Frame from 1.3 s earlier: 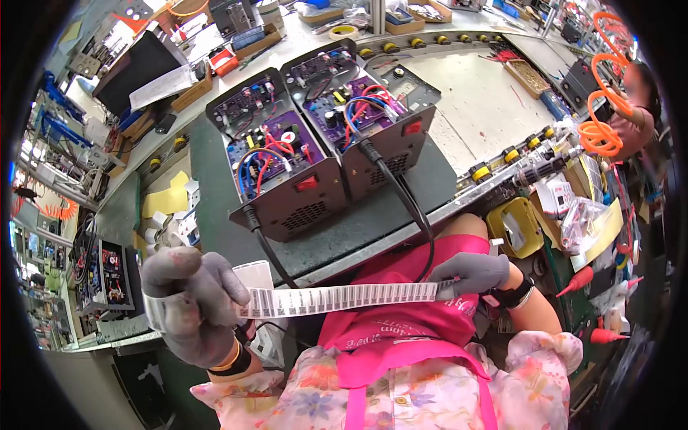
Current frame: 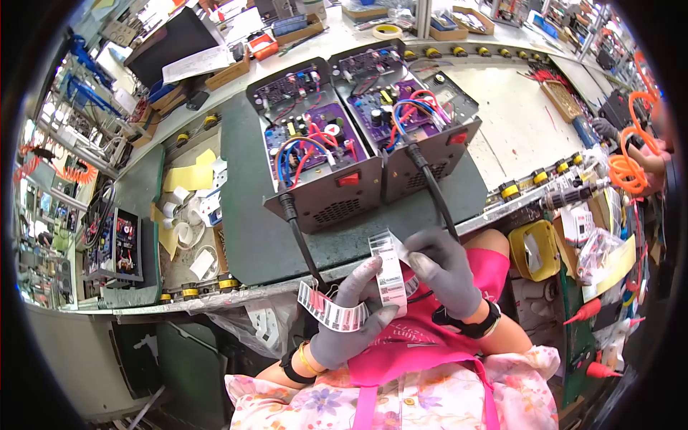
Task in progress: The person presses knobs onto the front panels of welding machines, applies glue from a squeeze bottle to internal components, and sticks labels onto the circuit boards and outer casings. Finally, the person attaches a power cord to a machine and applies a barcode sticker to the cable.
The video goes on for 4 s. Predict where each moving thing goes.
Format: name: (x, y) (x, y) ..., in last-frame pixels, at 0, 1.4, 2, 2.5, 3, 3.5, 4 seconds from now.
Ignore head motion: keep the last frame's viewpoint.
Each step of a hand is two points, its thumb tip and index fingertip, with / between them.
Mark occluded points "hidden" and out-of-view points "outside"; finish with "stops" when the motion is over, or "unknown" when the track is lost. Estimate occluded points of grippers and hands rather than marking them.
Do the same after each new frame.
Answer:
white strip of barcode stickers: (392, 292) (352, 285) (337, 283) (343, 279) (381, 287) (460, 273) (467, 236)
left hand: (391, 311)/(376, 258) (379, 329)/(374, 299) (374, 331)/(371, 303) (375, 334)/(374, 306) (376, 334)/(372, 307) (419, 342)/(432, 305) (442, 326)/(460, 290)
right hand: (408, 266)/(405, 236) (341, 222)/(335, 216) (326, 197)/(323, 190) (325, 194)/(322, 188) (359, 229)/(353, 217) (483, 183)/(477, 185) (457, 164)/(450, 161)

